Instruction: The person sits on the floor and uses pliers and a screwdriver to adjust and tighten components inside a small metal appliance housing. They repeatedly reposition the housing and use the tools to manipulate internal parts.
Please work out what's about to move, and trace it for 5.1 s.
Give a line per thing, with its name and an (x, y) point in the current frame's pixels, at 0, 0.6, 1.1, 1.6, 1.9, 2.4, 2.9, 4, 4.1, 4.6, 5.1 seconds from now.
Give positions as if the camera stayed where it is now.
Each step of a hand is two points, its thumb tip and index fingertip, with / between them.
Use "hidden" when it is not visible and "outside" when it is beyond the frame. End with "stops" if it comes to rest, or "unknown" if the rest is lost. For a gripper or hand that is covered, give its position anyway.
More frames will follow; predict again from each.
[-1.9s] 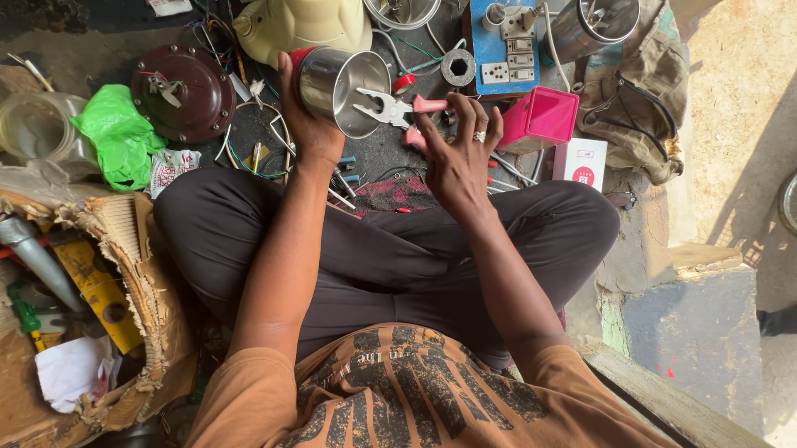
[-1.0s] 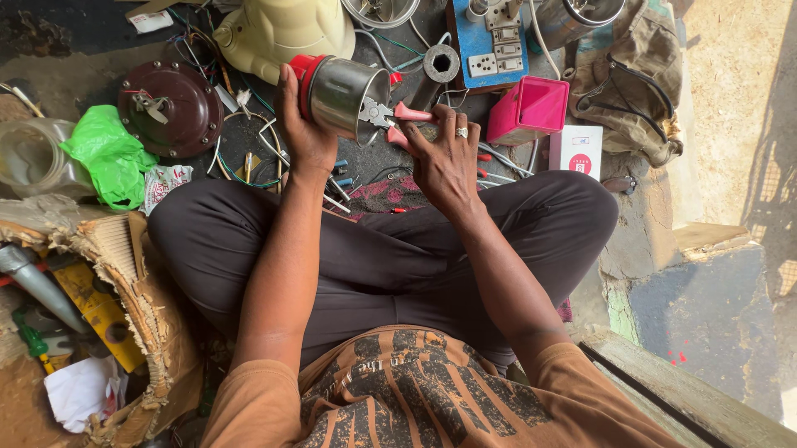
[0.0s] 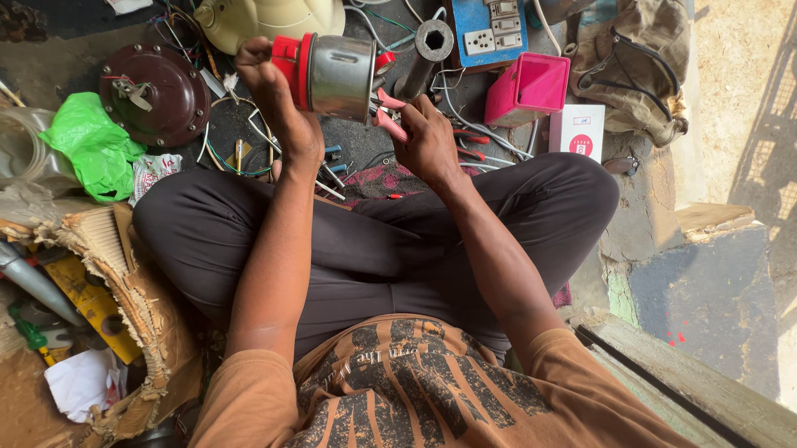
steel mixer jar with red base: (326, 76) (288, 96) (209, 49) (210, 85) (300, 191) (281, 201) (279, 200) (299, 202) (294, 203) stops
pink-handled pliers: (390, 115) (365, 136) (292, 92) (211, 166) (219, 202) (205, 204) (204, 201) (222, 196) stops
red and black handled pliers: (468, 141) (468, 141) (407, 134) (407, 142) (424, 169) (416, 215) (419, 246) (349, 257) (335, 275) (295, 263) (305, 247)
left hand: (265, 72)/(271, 47) (372, 112)/(379, 106) (336, 85)/(319, 83) (219, 144)/(200, 137) (191, 196)/(185, 180) (204, 211)/(188, 185) (211, 209)/(190, 185) (216, 206)/(197, 179) (206, 208)/(192, 179) (198, 206)/(179, 183) (192, 203)/(184, 182)
right hand: (390, 123)/(403, 122) (358, 140)/(384, 135) (408, 153)/(418, 121) (417, 146)/(420, 139) (448, 182)/(455, 174) (437, 243)/(423, 229) (443, 259)/(395, 210) (409, 193)/(380, 167) (402, 195)/(358, 178) (379, 211)/(337, 187) (382, 216)/(347, 186)

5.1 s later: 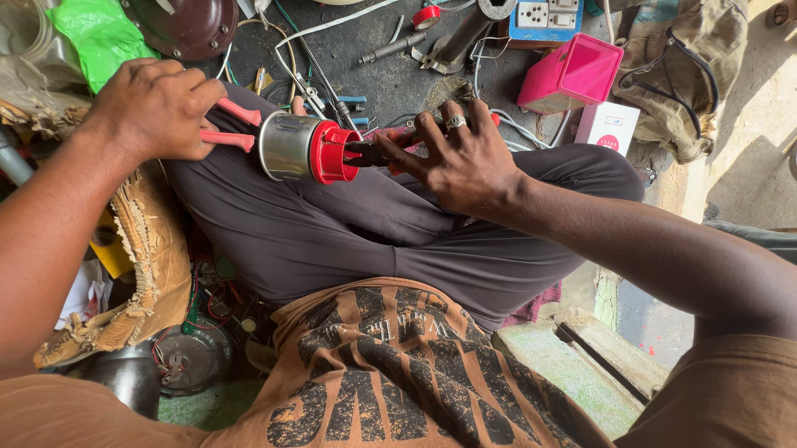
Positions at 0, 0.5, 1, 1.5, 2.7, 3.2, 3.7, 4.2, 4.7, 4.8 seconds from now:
steel mixer jar with red base: (308, 149) (310, 149) (309, 153) (317, 117) (414, 98) (364, 58) (390, 57) (383, 67) (382, 64) (387, 70)
pink-handled pliers: (235, 127) (236, 127) (238, 129) (251, 101) hidden (349, 73) stops
red and black handled pliers: (391, 148) (394, 161) (395, 173) (433, 151) (464, 120) (465, 80) (460, 88) (452, 102) (474, 90) (478, 103)
left hand: (205, 129)/(200, 103) (203, 129)/(203, 102) (198, 123)/(202, 102) (222, 116)/(214, 84) (395, 146)/(389, 90) (366, 96)/(347, 36) (388, 99)/(371, 35) (387, 108)/(361, 32) (331, 47)/(357, 42) (337, 54)/(360, 47)
right hand: (405, 177)/(376, 138) (417, 187)/(381, 141) (432, 198)/(384, 155) (463, 180)/(445, 109) (478, 87)/(439, 75) (459, 127)/(473, 69) (411, 82)/(434, 50) (434, 129)/(429, 94) (518, 158)/(505, 128) (531, 184)/(512, 145)

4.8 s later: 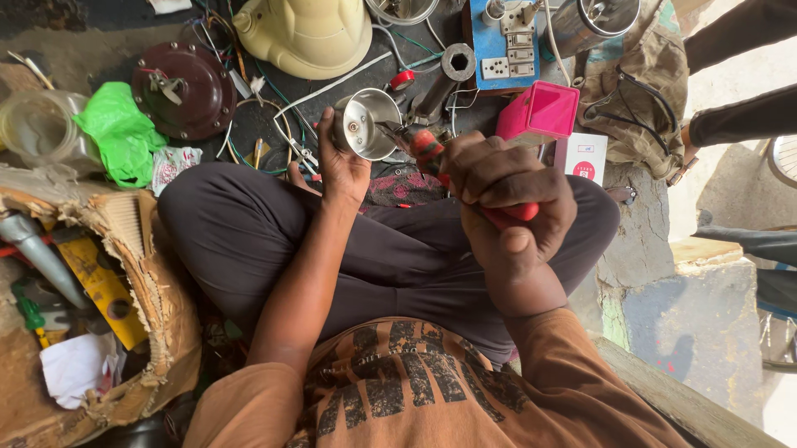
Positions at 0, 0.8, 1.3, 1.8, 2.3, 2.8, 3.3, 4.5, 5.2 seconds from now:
steel mixer jar with red base: (369, 124) (364, 130) (374, 136) (372, 136) (373, 143) (382, 139) (374, 133) (380, 138) (390, 141)
red and black handled pliers: (433, 154) (422, 150) (401, 144) (424, 153) (417, 151) (422, 155) (472, 159) (476, 174) (442, 170)
left hand: (323, 117)/(343, 108) (320, 111)/(344, 107) (330, 118)/(359, 114) (333, 120)/(360, 114) (338, 122)/(367, 118) (346, 121)/(374, 118) (382, 139)/(337, 106) (355, 113)/(357, 97) (356, 119)/(376, 107)
right hand: (486, 217)/(469, 185) (467, 211)/(450, 183) (425, 176)/(420, 152) (445, 170)/(447, 151) (435, 181)/(431, 163) (442, 191)/(440, 170) (524, 199)/(518, 173) (536, 229)/(519, 211) (491, 212)/(475, 194)

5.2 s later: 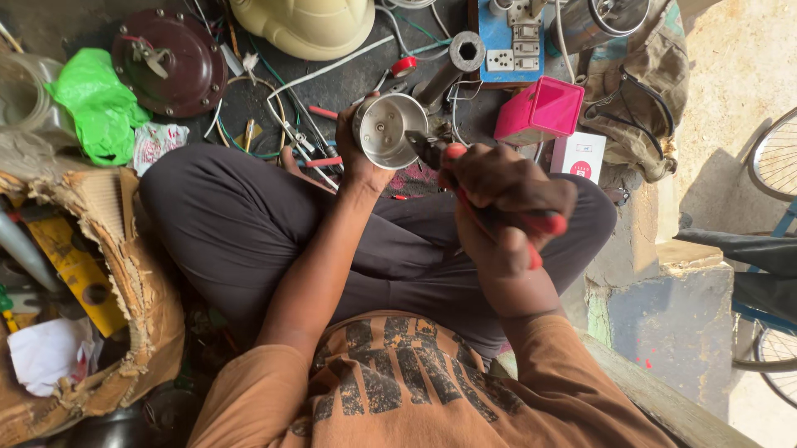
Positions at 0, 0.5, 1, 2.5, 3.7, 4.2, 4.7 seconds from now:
steel mixer jar with red base: (391, 131) (400, 138) (397, 128) (388, 129) (404, 145) (393, 138) (403, 143)
red and black handled pliers: (458, 169) (446, 174) (477, 170) (489, 181) (437, 176) (496, 201) (491, 191)
left hand: (356, 106)/(377, 95) (366, 110)/(384, 101) (380, 120)/(354, 80) (351, 99)/(366, 78) (369, 111)/(391, 103) (417, 139)/(373, 90) (424, 146)/(404, 95)
right hand: (510, 217)/(491, 195) (509, 232)/(477, 203) (529, 217)/(524, 187) (543, 241)/(540, 211) (464, 229)/(462, 188) (581, 268)/(563, 237) (582, 267)/(520, 215)

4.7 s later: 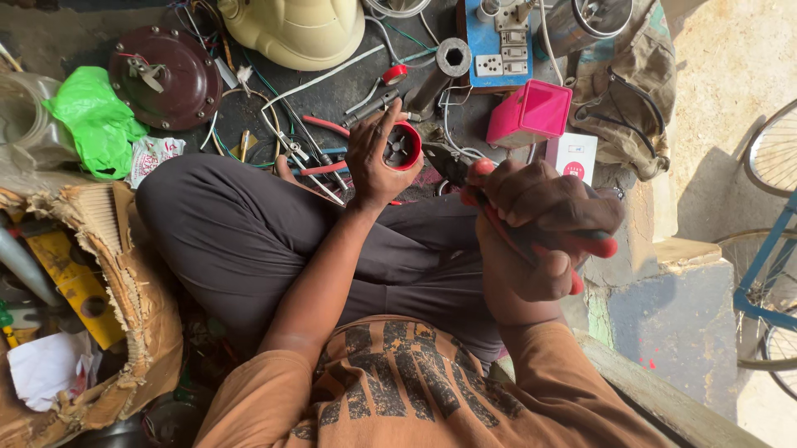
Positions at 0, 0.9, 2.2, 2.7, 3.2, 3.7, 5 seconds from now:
red and black handled pliers: (483, 185) (444, 191) (421, 173) (422, 179) (428, 175) (440, 176) (493, 245)
left hand: (418, 149)/(397, 98) (339, 121)/(382, 118) (350, 120)/(384, 120) (348, 119)/(377, 117) (351, 119)/(379, 118) (344, 116)/(378, 113) (354, 117)/(376, 112)
right hand: (575, 256)/(513, 209) (482, 242)/(483, 209) (441, 213)/(445, 178) (451, 226)/(453, 185) (453, 218)/(454, 189) (490, 221)/(484, 179) (580, 347)/(559, 290)

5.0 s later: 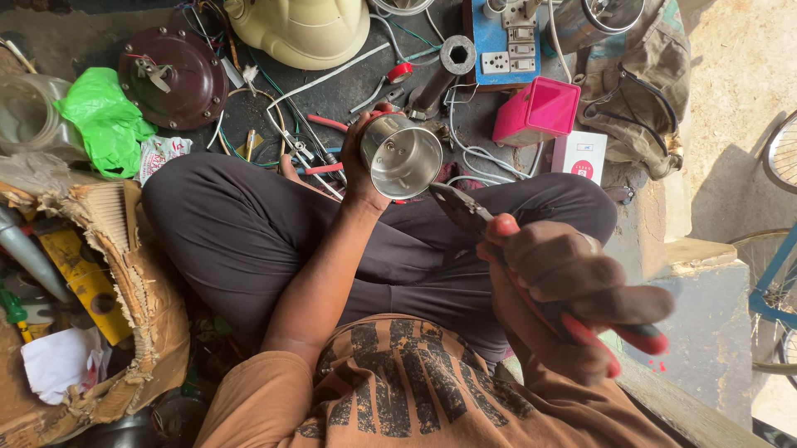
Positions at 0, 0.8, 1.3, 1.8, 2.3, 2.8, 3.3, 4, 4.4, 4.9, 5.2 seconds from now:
steel mixer jar with red base: (401, 156) (408, 157) (412, 156) (391, 148) (406, 157) (381, 138) (402, 149) (403, 156) (405, 159) (361, 119) (260, 104)
red and black handled pliers: (504, 241) (455, 189) (463, 203) (514, 227) (477, 202) (522, 214) (508, 205) (487, 228) (453, 205) (512, 183) (381, 176)
left hand: (361, 112)/(384, 107) (363, 121)/(384, 114) (436, 157)/(400, 114) (351, 115)/(368, 104) (368, 124)/(389, 115) (409, 138)/(352, 91) (425, 145)/(396, 107) (370, 119)/(387, 118) (373, 120)/(389, 119) (307, 109)/(326, 100) (197, 110)/(221, 83)
right hand: (597, 349)/(575, 289) (496, 247)/(503, 211) (448, 212)/(467, 220) (612, 336)/(594, 279) (545, 280)/(511, 230) (618, 335)/(588, 266) (583, 249)/(525, 223) (573, 334)/(559, 265) (484, 267)/(493, 227) (508, 209)/(515, 172) (375, 182)/(375, 160)

